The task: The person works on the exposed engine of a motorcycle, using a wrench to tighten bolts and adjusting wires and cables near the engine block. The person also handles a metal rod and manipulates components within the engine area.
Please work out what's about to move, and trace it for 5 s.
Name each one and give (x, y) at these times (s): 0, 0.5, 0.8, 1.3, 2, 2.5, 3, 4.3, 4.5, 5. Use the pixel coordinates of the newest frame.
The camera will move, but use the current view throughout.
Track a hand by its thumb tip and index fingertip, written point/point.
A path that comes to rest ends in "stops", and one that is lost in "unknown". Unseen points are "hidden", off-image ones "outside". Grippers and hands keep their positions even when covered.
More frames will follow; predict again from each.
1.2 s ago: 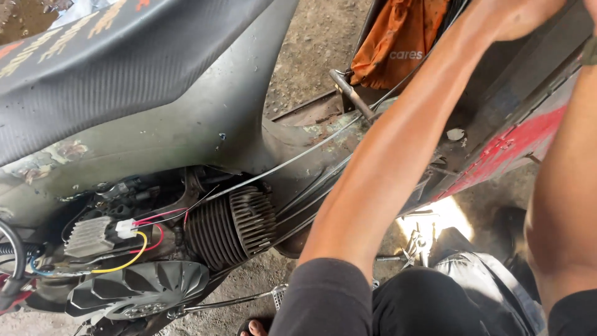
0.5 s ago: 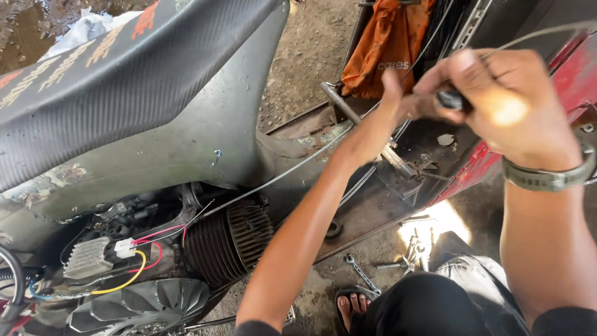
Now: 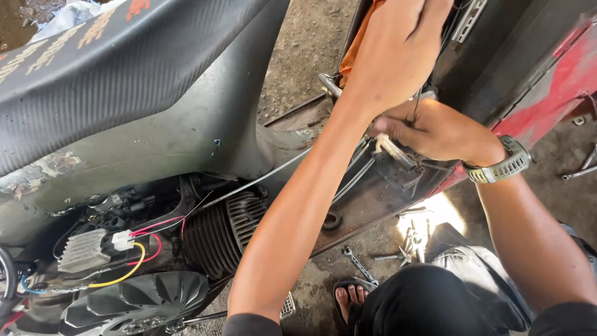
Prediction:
thin dark wire: (417, 105) (479, 49) (441, 35) (404, 54) (434, 62) (384, 123) (366, 138) (357, 156) (330, 187) (352, 152)
left hand: outside/(415, 19) (362, 51)/(364, 34) (349, 134)/(347, 125) (349, 131)/(350, 137) (259, 209)/(258, 200) (164, 248)/(182, 226) (191, 250)/(212, 216) (185, 235)/(199, 225) (191, 234)/(205, 224) (203, 229)/(203, 210)
right hand: (378, 125)/(366, 136) (419, 17)/(404, 63) (402, 24)/(391, 56) (374, 70)/(372, 96) (393, 58)/(388, 62) (403, 72)/(403, 71) (483, 42)/(466, 40) (477, 15)/(476, 42) (319, 107)/(308, 107) (231, 222)/(226, 216)

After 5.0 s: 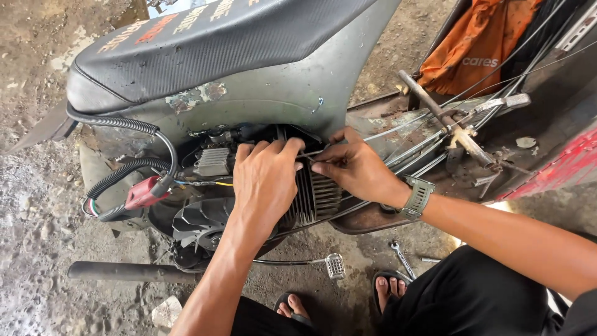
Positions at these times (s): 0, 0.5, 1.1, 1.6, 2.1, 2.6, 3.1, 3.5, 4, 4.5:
thin dark wire: (443, 117) (460, 116) (471, 116) (473, 119) (476, 122) (478, 119) (462, 113) (453, 117) (457, 121) (458, 121)
small black tape roll: hidden hidden hidden hidden hidden hidden (330, 175) (325, 182) (328, 187) (329, 182)
left hand: (296, 164)/(300, 147) (293, 160)/(301, 157) (297, 161)/(302, 160) (327, 174)/(325, 154) (324, 183)/(323, 180) (323, 182)/(324, 170) (305, 164)/(320, 147) (319, 179)/(327, 161) (320, 186)/(329, 169) (319, 192)/(322, 167)
right hand: (319, 163)/(314, 159) (329, 170)/(324, 168) (327, 177)/(323, 175) (328, 178)/(321, 176) (333, 183)/(326, 181) (337, 177)/(328, 162) (339, 187)/(333, 150) (335, 194)/(329, 158) (334, 201)/(326, 168) (334, 191)/(322, 170)

